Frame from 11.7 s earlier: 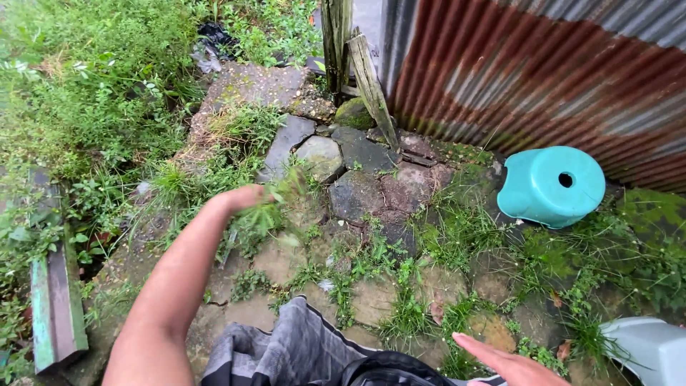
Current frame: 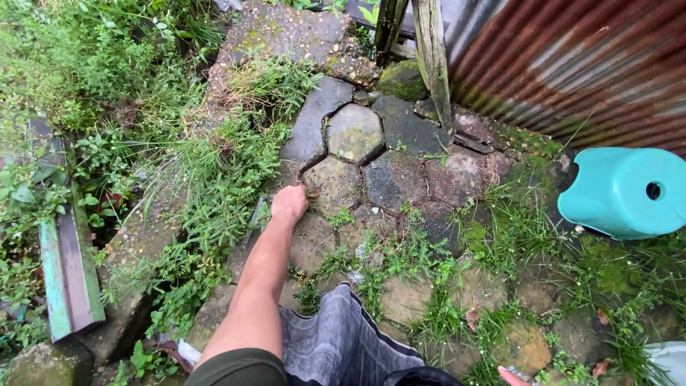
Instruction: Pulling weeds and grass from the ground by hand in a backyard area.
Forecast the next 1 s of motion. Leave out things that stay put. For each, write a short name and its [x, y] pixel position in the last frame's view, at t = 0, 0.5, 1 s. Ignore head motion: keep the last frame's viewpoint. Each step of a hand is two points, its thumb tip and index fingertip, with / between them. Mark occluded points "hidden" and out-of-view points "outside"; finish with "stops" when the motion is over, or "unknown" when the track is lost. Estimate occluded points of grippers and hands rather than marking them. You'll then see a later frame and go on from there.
small grass tuft: [307, 194] [173, 126] hidden
left hand: [299, 199]/[302, 201] [244, 161]/[221, 135] [275, 221]/[276, 227]

